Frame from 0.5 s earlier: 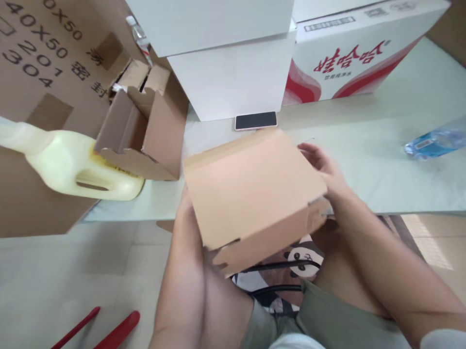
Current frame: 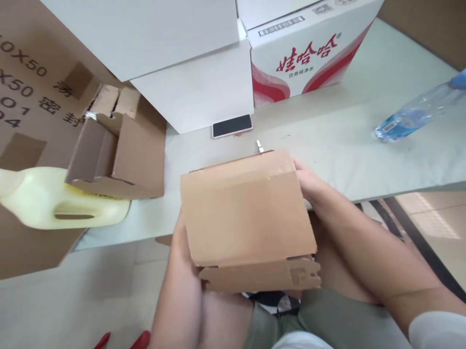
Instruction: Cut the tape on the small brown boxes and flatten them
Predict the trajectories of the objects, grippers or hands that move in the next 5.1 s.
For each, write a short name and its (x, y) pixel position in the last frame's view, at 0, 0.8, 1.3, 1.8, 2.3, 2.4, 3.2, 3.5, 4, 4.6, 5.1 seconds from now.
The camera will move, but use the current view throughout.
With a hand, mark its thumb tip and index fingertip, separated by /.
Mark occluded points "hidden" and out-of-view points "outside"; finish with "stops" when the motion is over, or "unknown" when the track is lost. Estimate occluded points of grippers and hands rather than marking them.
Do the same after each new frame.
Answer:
small brown cardboard box: (249, 218) (197, 187) (409, 37) (317, 58) (144, 98) (144, 98) (144, 98) hidden hidden hidden hidden
small brown box with tape strip: (120, 155) (120, 155) (120, 155) (120, 155) (120, 155) (120, 155) (216, 197) (229, 183) (228, 187) (212, 180) (231, 164)
right hand: (266, 169)/(266, 161) (273, 161)/(266, 163) (455, 109)/outside unknown

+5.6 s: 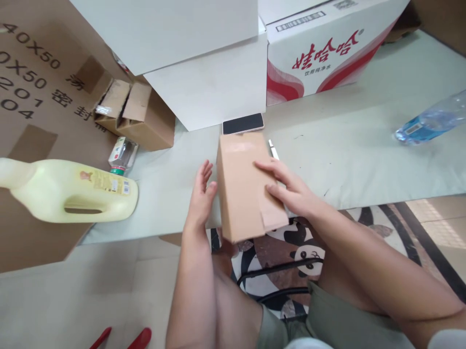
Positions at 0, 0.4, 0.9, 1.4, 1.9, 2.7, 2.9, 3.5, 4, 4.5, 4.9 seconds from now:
small brown box with tape strip: (249, 186) (227, 203) (249, 198) (255, 197) (257, 194) (252, 200) (252, 199) (253, 198) (254, 199) (253, 195) (251, 187)
white utility knife: (273, 150) (273, 150) (281, 174) (218, 169) (253, 175) (248, 191) (246, 192) (248, 192) (254, 193) (284, 207) (295, 162)
left hand: (216, 181)/(211, 164) (201, 183)/(204, 168) (205, 189)/(207, 174) (208, 193)/(210, 177) (209, 187)/(207, 177) (208, 188)/(207, 179) (208, 188)/(207, 178) (210, 187)/(208, 178) (210, 188)/(208, 178) (209, 188)/(206, 179) (198, 187)/(196, 176)
right hand: (265, 186)/(252, 165) (255, 185)/(243, 169) (279, 165)/(269, 152) (204, 184)/(212, 173) (215, 174)/(220, 174) (224, 189)/(219, 187) (223, 189)/(218, 187) (222, 190)/(218, 188) (223, 193)/(220, 191) (234, 198)/(225, 200) (292, 171)/(287, 154)

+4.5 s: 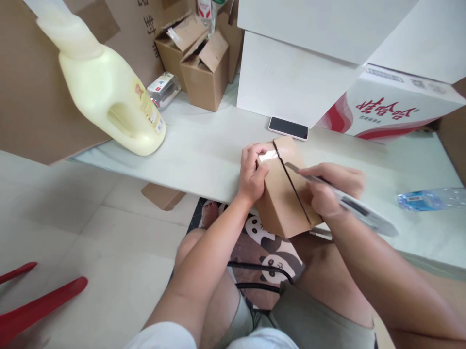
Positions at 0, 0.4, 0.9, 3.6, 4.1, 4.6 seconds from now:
small brown box with tape strip: (285, 189) (286, 180) (279, 160) hidden (308, 228) (280, 202)
white utility knife: (349, 204) (320, 180) (309, 168) stops
left hand: (266, 163)/(267, 154) (253, 157)/(253, 147) (239, 142)/(242, 143) unknown
right hand: (310, 179)/(299, 177) (319, 185)/(321, 169) (304, 191)/(297, 179) unknown

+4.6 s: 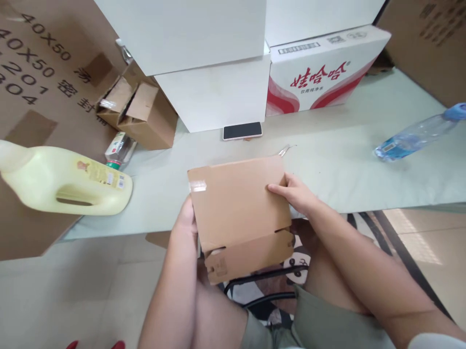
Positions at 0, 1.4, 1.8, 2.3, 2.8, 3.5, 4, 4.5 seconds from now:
small brown box with tape strip: (240, 215) hidden outside hidden hidden (364, 76) stops
small brown box with perforated marks: (149, 118) (149, 118) (149, 118) (149, 118) (163, 140) (254, 178) (241, 191) (227, 170)

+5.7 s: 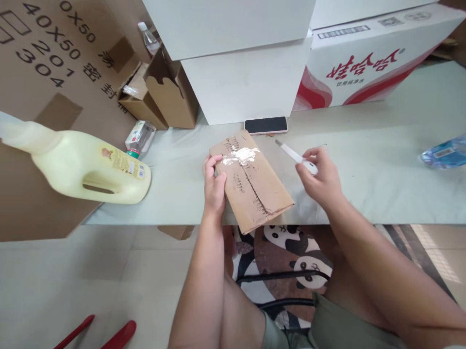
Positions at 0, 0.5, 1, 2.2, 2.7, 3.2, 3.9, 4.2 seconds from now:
small brown box with perforated marks: hidden hidden (258, 185) (248, 180) (242, 175) (258, 175) (252, 173) (253, 176)
white utility knife: (297, 157) (270, 177) (278, 178) (291, 156) (297, 150) stops
right hand: (297, 165)/(298, 162) (274, 189)/(260, 177) (278, 182)/(272, 174) (294, 166)/(288, 154) (274, 186)/(268, 169) (285, 174)/(287, 156) (283, 170)/(279, 174) (281, 179)/(274, 164)

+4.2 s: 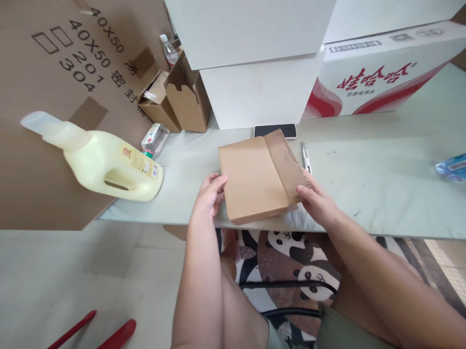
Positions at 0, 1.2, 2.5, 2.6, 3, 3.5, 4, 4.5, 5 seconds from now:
small brown box with perforated marks: (262, 179) (280, 169) (260, 172) (257, 174) (259, 175) (276, 169) (276, 177) (254, 203) (256, 203)
white utility knife: (307, 158) (307, 158) (307, 158) (307, 158) (307, 158) (307, 158) (307, 158) (307, 158) (280, 171)
left hand: (228, 176)/(218, 176) (243, 176)/(243, 176) (238, 173)/(243, 172) (229, 166)/(244, 173) (239, 180)/(235, 164) (235, 170)/(250, 174) (245, 175)/(252, 180) (217, 170)/(212, 159) (220, 170)/(217, 167)
right hand: (292, 183)/(285, 169) (302, 173)/(323, 153) (298, 189)/(286, 176) (295, 191)/(283, 178) (285, 188)/(288, 164) unknown

